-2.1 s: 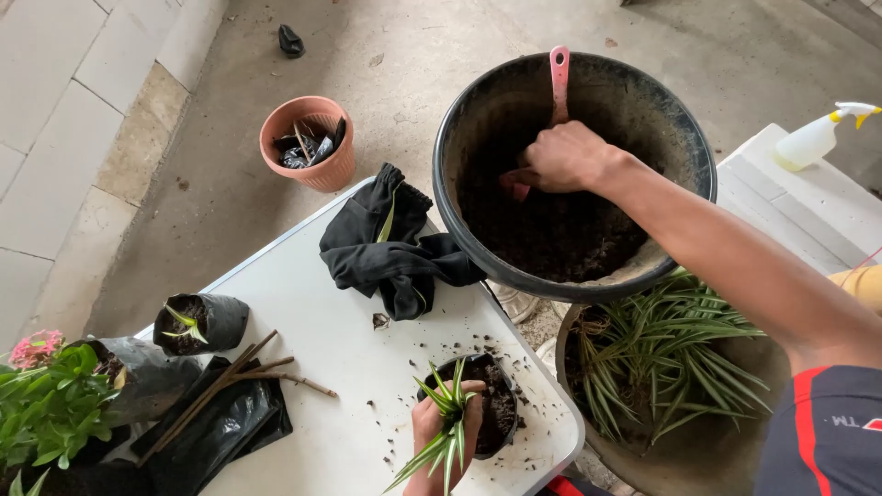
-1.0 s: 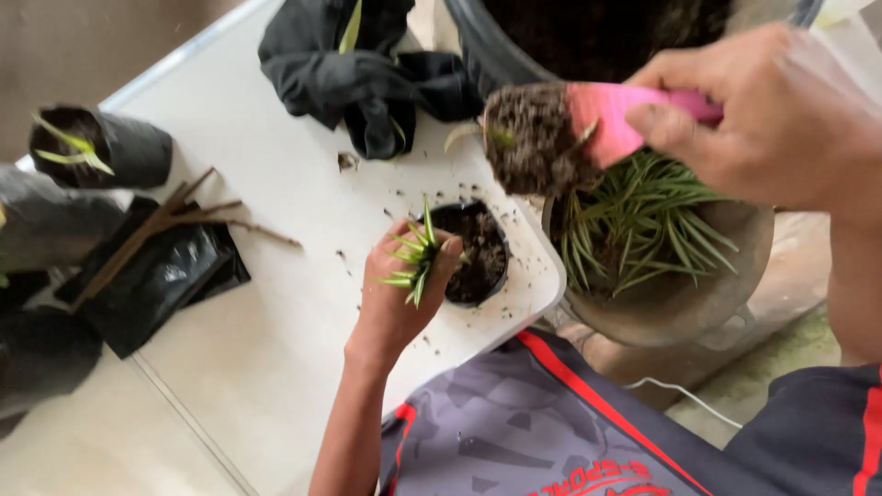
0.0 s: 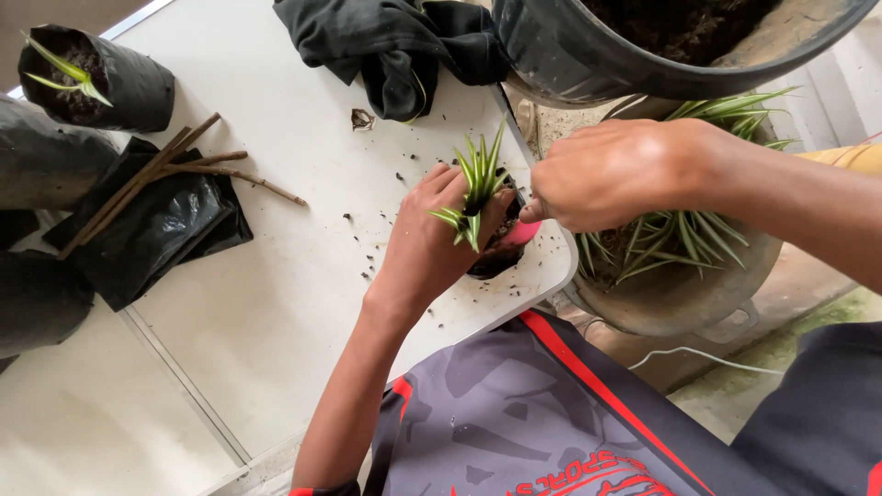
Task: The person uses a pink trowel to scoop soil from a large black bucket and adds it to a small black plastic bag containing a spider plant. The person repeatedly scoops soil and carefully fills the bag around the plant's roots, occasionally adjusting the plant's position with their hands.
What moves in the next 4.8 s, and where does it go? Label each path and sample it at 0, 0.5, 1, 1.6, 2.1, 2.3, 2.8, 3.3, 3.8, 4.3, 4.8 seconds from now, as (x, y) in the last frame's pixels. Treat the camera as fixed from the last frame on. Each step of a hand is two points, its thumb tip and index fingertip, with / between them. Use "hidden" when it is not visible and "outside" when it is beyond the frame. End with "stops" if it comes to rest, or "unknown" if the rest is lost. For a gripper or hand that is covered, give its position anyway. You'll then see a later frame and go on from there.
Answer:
pink trowel: (521, 230) (560, 236) (550, 232) (563, 210) (581, 187) (598, 178) (629, 154) outside outside outside outside
spider plant: (473, 204) (469, 216) (474, 218) (479, 229) (470, 223) stops
thin withered leaf: hidden hidden hidden hidden (513, 297) (651, 347) hidden hidden hidden hidden hidden
left hand: (501, 193)/(484, 206) (500, 202)/(470, 215) (496, 206)/(467, 219) (471, 253)/(470, 250) (501, 321)/(495, 338) (603, 371)/(592, 380) (718, 429)/(731, 355) outside outside outside outside
right hand: (521, 209)/(582, 211) (621, 219)/(589, 212) (605, 241)/(589, 221) (601, 210)/(576, 181) (626, 199)/(596, 160) (645, 194)/(617, 146) (671, 175)/(660, 116) outside outside outside outside

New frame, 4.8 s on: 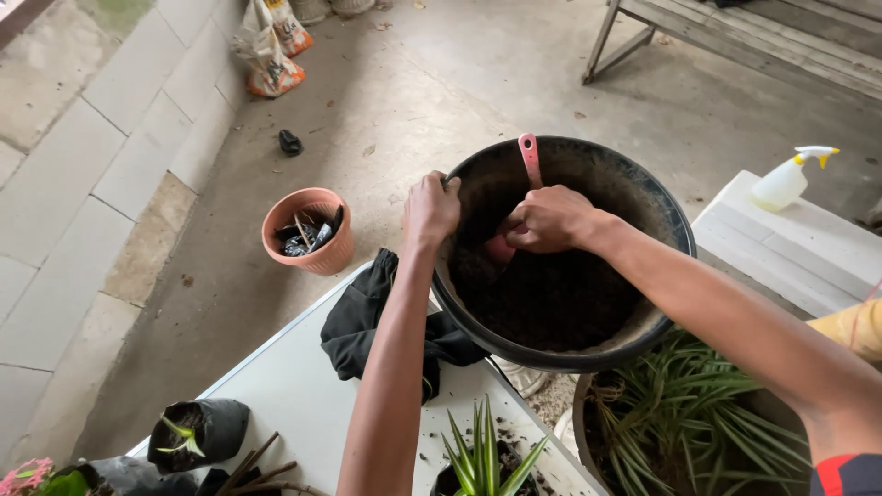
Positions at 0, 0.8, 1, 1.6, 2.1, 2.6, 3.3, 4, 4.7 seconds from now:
pink trowel: (499, 248) (497, 241) (498, 234) (509, 226) (563, 265) (569, 373) (560, 422) (497, 466) (482, 484)
spider plant: (485, 475) (485, 475) (485, 475) (485, 475) (485, 475) outside outside outside outside
small black plastic planting bag: (482, 481) (482, 481) (482, 481) (482, 481) (482, 481) outside (482, 495) outside outside
left hand: (456, 181)/(453, 188) (452, 177)/(449, 188) (453, 178)/(446, 188) (464, 224)/(422, 206) outside/(309, 476) outside outside/(505, 479) outside outside
right hand: (504, 241)/(515, 240) (502, 235)/(508, 232) (501, 228)/(507, 226) (512, 215)/(511, 210) (588, 278)/(572, 249) (603, 404)/(587, 349) (587, 450)/(572, 395) (536, 483)/(517, 458) (545, 491)/(543, 492)

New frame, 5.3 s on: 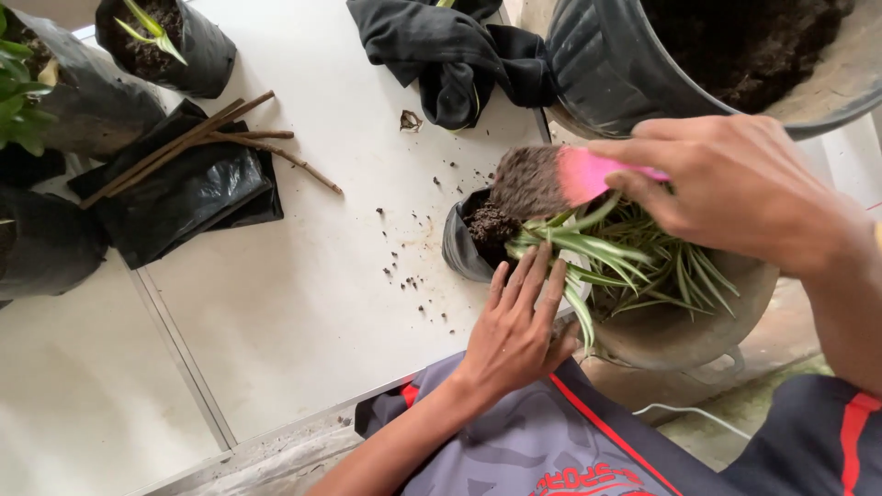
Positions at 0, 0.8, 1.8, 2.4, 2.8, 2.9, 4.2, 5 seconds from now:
pink trowel: (572, 176) (543, 217) (541, 225) (535, 220) (526, 219) (526, 216) outside outside
spider plant: (558, 244) (528, 252) stops
small black plastic planting bag: (485, 237) (493, 237) (505, 235) (501, 233) (498, 234) (495, 234) (489, 222) (489, 222)
left hand: (576, 321)/(563, 262) (459, 235)/(449, 238) (479, 195)/(483, 179) (488, 182)/(493, 178) (488, 180)/(495, 179) (488, 181)/(495, 180) outside outside
right hand: (618, 177)/(586, 146) (574, 219)/(551, 192) (573, 240)/(562, 208) (596, 224)/(590, 228) (592, 212)/(580, 228) (586, 211)/(577, 220) outside outside

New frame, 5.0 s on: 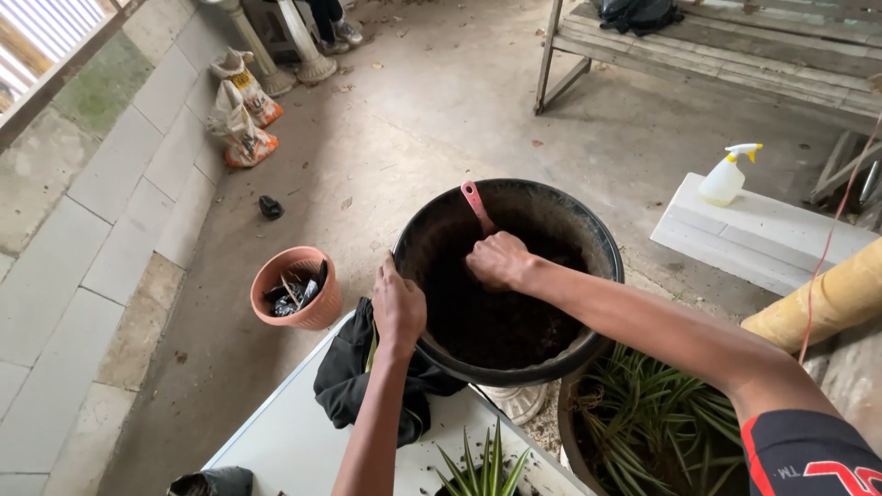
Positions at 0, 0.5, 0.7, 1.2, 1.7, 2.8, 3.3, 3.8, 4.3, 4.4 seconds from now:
pink trowel: (472, 290) (467, 296) (467, 292) (461, 298) (490, 283) (511, 403) (527, 411) (513, 486) (529, 495) outside
spider plant: (485, 475) (485, 475) (485, 475) (485, 475) (485, 475) outside outside outside outside outside
small black plastic planting bag: (475, 488) (475, 488) (475, 488) (475, 488) (475, 488) outside outside outside stops
left hand: (398, 283)/(387, 254) (397, 284)/(386, 252) (397, 284)/(386, 252) (397, 284)/(386, 253) (390, 313)/(369, 285) outside outside outside outside outside
right hand: (487, 268)/(491, 273) (477, 299)/(484, 296) (475, 294)/(483, 293) (454, 287)/(482, 292) (507, 274)/(501, 279) (539, 408)/(510, 374) (557, 417)/(528, 385) outside/(510, 466) outside/(533, 480) outside/(536, 488)

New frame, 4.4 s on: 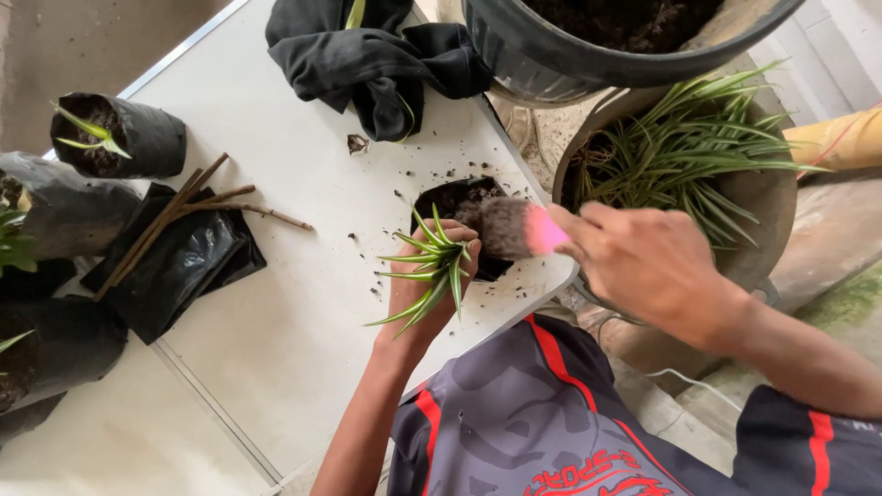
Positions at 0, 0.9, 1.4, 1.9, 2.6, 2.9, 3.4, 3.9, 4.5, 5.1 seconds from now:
pink trowel: (535, 230) (487, 212) (470, 218) (478, 208) (565, 17) outside outside outside outside outside
spider plant: (441, 255) (476, 292) (477, 295) (472, 284) (469, 241) stops
left hand: (472, 243)/(477, 244) (484, 289)/(495, 277) (479, 287)/(492, 278) (472, 282)/(488, 273) (309, 340)/(358, 236) outside outside outside outside outside
right hand: (566, 248)/(550, 211) (510, 205)/(520, 200) (490, 210)/(498, 202) (493, 199)/(508, 186) (614, 43)/outside outside outside outside outside outside

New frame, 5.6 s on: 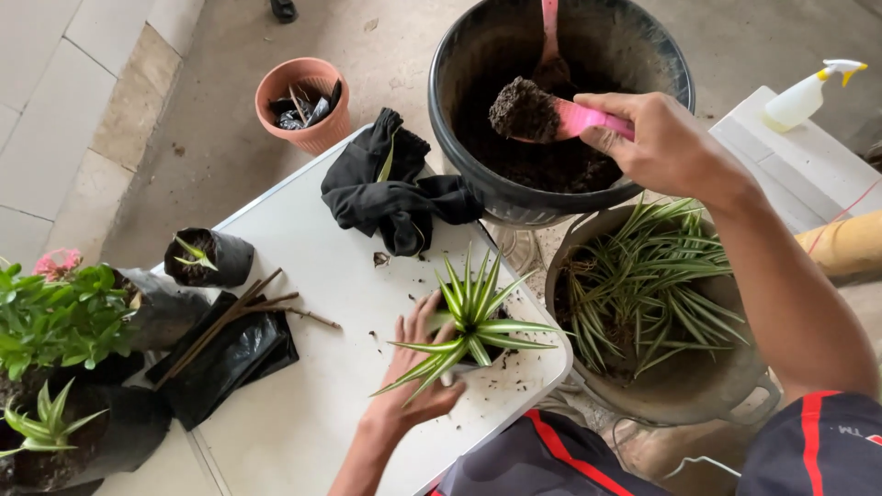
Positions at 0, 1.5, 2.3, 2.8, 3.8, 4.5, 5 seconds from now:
pink trowel: (564, 118) (499, 293) (489, 300) (472, 305) (461, 315) (476, 315) (464, 326)
spider plant: (469, 331) (428, 322) (431, 350) (468, 359) (449, 343) stops
left hand: (457, 381)/(467, 325) (452, 306)/(451, 319) (458, 335)/(460, 338) (503, 393)/(482, 360) (419, 334)/(419, 342) (429, 300)/(419, 293) (465, 274)/(470, 273)
right hand: (582, 147)/(579, 102) (530, 324)/(508, 278) (515, 300)/(495, 287) (484, 300)/(491, 293) (480, 312)/(476, 298) (513, 330)/(504, 317) (493, 341)/(490, 331)

